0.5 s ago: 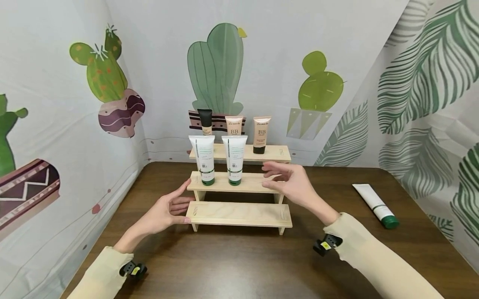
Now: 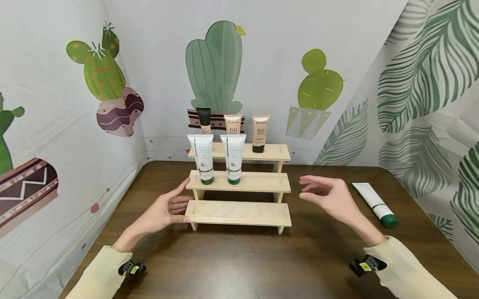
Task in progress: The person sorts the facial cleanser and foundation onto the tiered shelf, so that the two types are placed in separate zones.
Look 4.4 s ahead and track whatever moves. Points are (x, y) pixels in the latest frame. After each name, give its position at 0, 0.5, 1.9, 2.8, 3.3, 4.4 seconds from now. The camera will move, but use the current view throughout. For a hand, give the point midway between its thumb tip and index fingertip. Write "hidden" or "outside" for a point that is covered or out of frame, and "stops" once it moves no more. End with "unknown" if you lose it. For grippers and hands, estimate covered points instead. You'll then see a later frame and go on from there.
white facial cleanser tube with green cap: (375, 204) (375, 204) (375, 204) (375, 205) (373, 208) (350, 212)
right hand: (301, 187) (339, 198) (387, 205) (383, 205) (380, 207) (360, 213)

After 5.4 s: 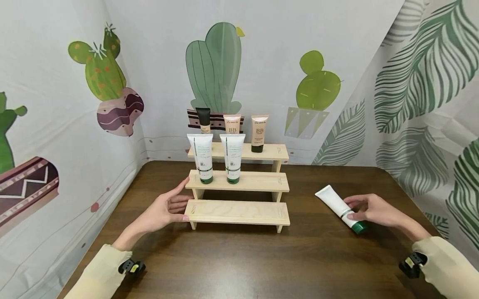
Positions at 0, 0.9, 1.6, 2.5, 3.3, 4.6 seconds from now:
white facial cleanser tube with green cap: (340, 208) (333, 209) (327, 206) (316, 191) (297, 176) (264, 160)
right hand: (347, 210) (339, 216) (333, 214) (322, 198) (299, 185) (263, 168)

